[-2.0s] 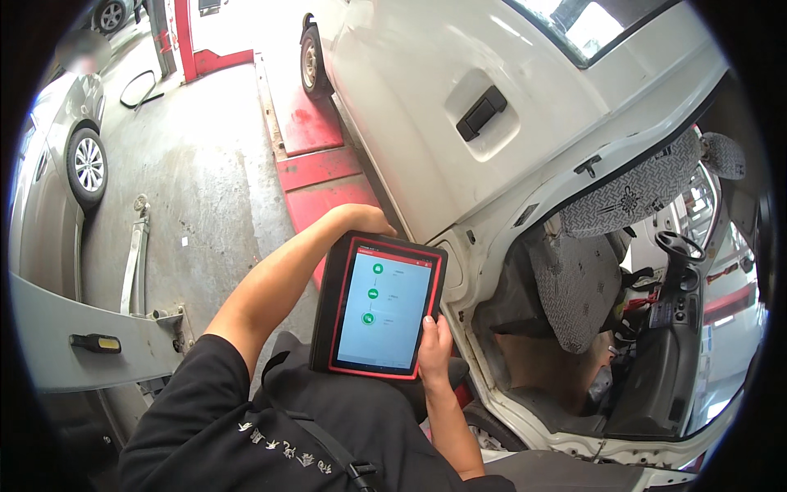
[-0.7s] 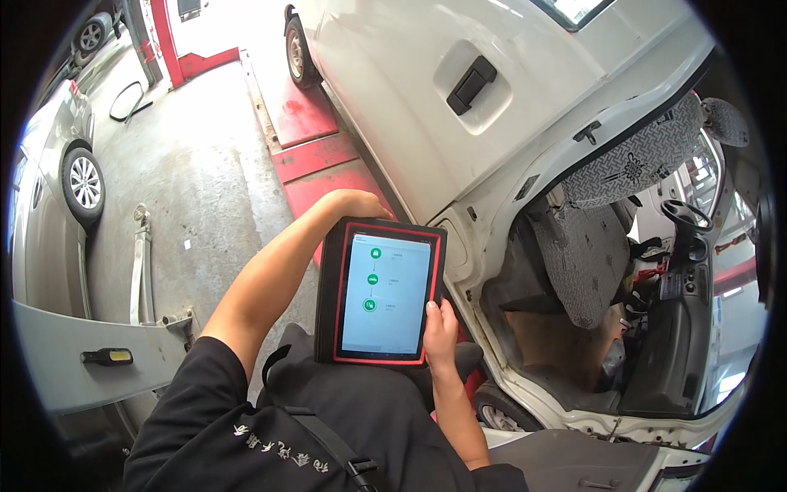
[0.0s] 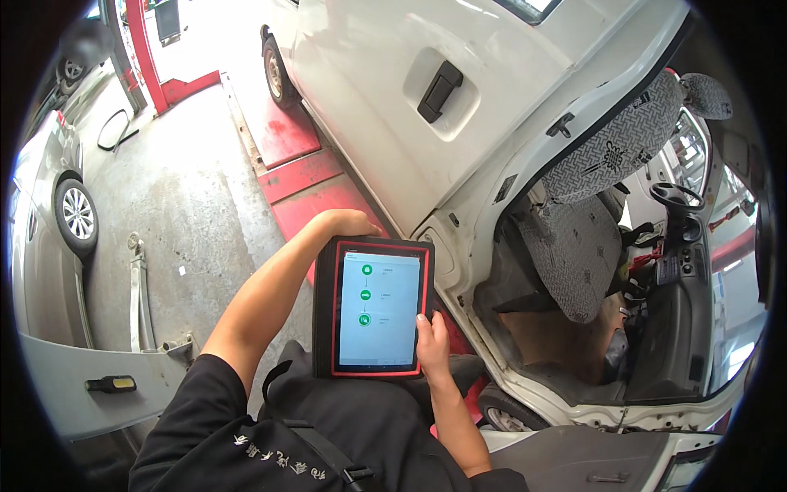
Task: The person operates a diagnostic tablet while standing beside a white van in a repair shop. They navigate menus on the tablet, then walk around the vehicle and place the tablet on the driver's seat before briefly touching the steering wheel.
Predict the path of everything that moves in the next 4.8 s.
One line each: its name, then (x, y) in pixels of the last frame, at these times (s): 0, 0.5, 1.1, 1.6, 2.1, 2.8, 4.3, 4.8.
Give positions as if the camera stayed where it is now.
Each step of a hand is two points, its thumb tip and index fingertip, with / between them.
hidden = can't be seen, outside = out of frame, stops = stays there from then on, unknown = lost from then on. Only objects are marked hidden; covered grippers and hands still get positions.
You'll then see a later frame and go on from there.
red and black diagnostic tablet: (375, 309) (385, 312) (375, 298) (399, 288) (399, 276) (304, 249) (152, 69) (162, 52)
white van passenger door with gray panel: (611, 464) (611, 464) (611, 464) (611, 464) (611, 464) outside hidden hidden
left hand: (385, 235)/(369, 238) (396, 237)/(376, 243) (382, 217)/(364, 226) (350, 271)/(366, 278) (353, 258)/(369, 265) (263, 219)/(286, 234) (136, 78)/(143, 82) (149, 60)/(156, 61)
right hand: (420, 315)/(422, 324) (428, 318)/(430, 331) (434, 310)/(419, 315) (452, 314)/(431, 311) (494, 395)/(492, 375) unknown

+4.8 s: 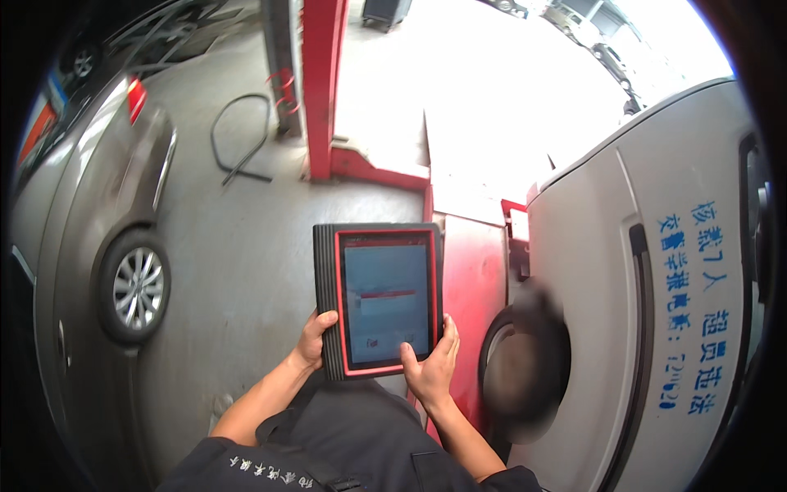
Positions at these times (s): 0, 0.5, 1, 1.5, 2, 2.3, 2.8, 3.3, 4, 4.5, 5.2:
red and black diagnostic tablet: (381, 300) (394, 206) (458, 152) (514, 132) (535, 117) (528, 85) (532, 104) (582, 129) (634, 183) (651, 198) (662, 254)
left hand: (335, 311)/(353, 301) (382, 165)/(397, 174) (454, 104)/(460, 114) (518, 82)/(515, 93) (546, 71)/(540, 78) (542, 64)/(539, 69) (557, 77)/(556, 85) (603, 106)/(601, 112) (652, 159)/(650, 166) (671, 180)/(668, 182) (681, 231)/(678, 235)
right hand: (403, 346)/(451, 317) (455, 190)/(450, 197) (509, 136)/(501, 144) (549, 117)/(541, 123) (570, 105)/(563, 104) (587, 64)/(583, 65) (627, 56)/(620, 61) (656, 102)/(654, 110) (681, 158)/(676, 155) (664, 218)/(660, 219) (661, 248)/(658, 250)

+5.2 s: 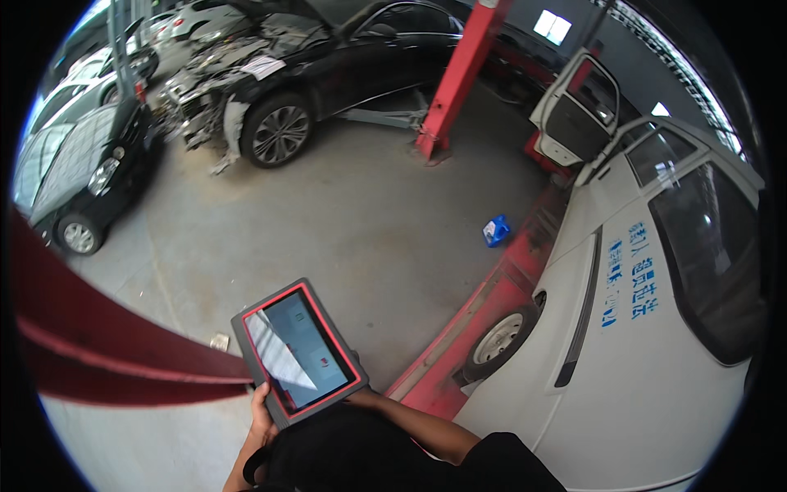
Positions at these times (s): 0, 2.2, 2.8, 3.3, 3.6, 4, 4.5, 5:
red and black diagnostic tablet: (299, 352) (502, 114) (569, 140) (610, 173) (609, 189) stops
left hand: (264, 385)/(280, 382) (491, 105)/(491, 112) (560, 136)/(561, 142) (608, 174)/(607, 178) (611, 188)/(609, 189) (545, 181)/(542, 184) (548, 158)/(544, 159) (589, 172)/(585, 172)
right hand: (342, 397)/(342, 396) (480, 146)/(476, 146) (518, 148)/(513, 150) (548, 182)/(545, 184) (529, 189)/(528, 192) (535, 190)/(532, 192) (538, 193)/(536, 196) (579, 182)/(576, 184)

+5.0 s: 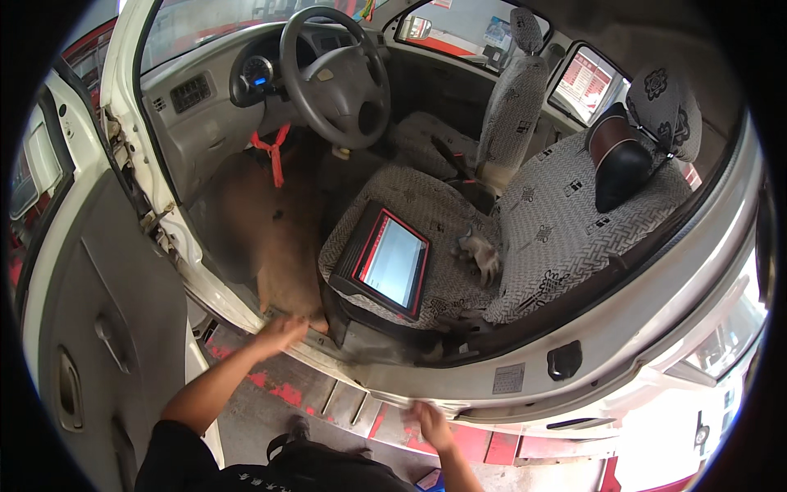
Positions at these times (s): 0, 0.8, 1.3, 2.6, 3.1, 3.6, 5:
red and black diagnostic tablet: (386, 261) (419, 268) (404, 237) (384, 280) (396, 276) (392, 285) (382, 284)
left hand: (305, 322)/(301, 337) (347, 280)/(348, 259) (362, 248)/(357, 247) (370, 239)/(344, 241) (357, 266)/(346, 276) (377, 227)/(369, 242) (347, 240)/(359, 244)
right hand: (417, 406)/(409, 407) (458, 326)/(442, 312) (454, 260)/(450, 260) (397, 321)/(371, 328) (428, 307)/(422, 309) (423, 310)/(425, 312) (419, 309)/(428, 301)

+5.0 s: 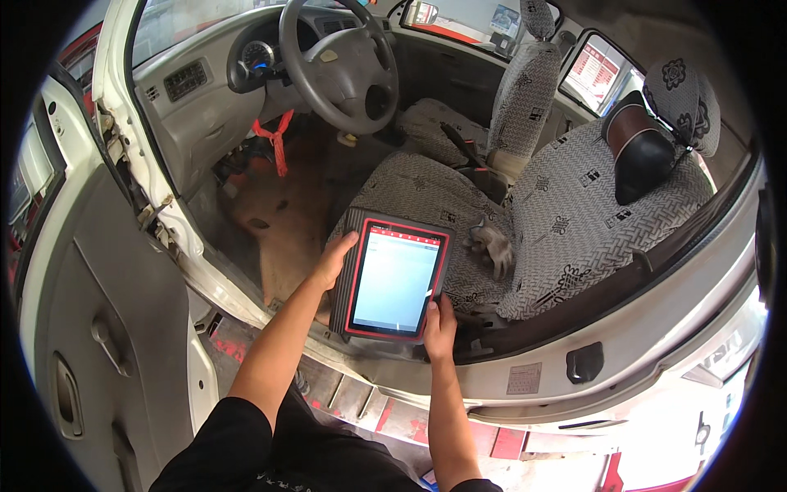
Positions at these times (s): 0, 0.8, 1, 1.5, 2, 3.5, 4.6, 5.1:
left hand: (355, 233)/(368, 237) (355, 234)/(366, 238) (356, 235)/(365, 236) (350, 229)/(364, 236) (351, 228)/(365, 238) (344, 228)/(361, 235) (348, 229)/(364, 235) (363, 213)/(375, 225)
right hand: (431, 305)/(440, 296) (415, 249)/(454, 250) (421, 249)/(452, 250) (456, 269)/(440, 262) (414, 288)/(438, 265) (430, 284)/(428, 272) (460, 255)/(440, 261) (448, 259)/(436, 262)

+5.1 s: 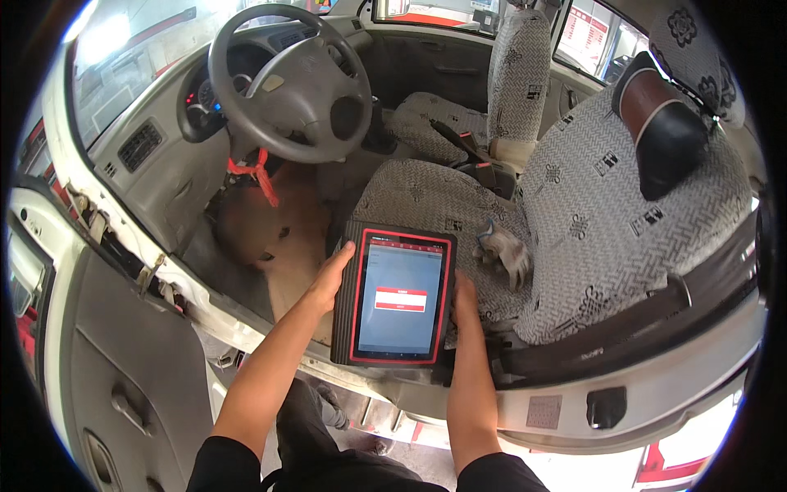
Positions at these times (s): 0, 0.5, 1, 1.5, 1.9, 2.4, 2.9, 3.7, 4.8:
red and black diagnostic tablet: (396, 296) (395, 257) (398, 265) (396, 262) (396, 262) (394, 272) (403, 257) (406, 232) (406, 232)
left hand: (351, 243)/(368, 251) (370, 214)/(378, 236) (375, 223)/(375, 247) (358, 241)/(347, 238) outside (336, 4)/(328, 3) (347, 4)/(339, 4) (335, 11)/(327, 14) (322, 29)/(319, 28)
right hand: (455, 270)/(443, 275) (465, 292)/(456, 301) (459, 297)/(452, 307) (451, 295)/(447, 305) (456, 287)/(448, 300) (447, 285)/(441, 311) (450, 265)/(439, 279) (462, 263)/(457, 283) (454, 282)/(456, 294)

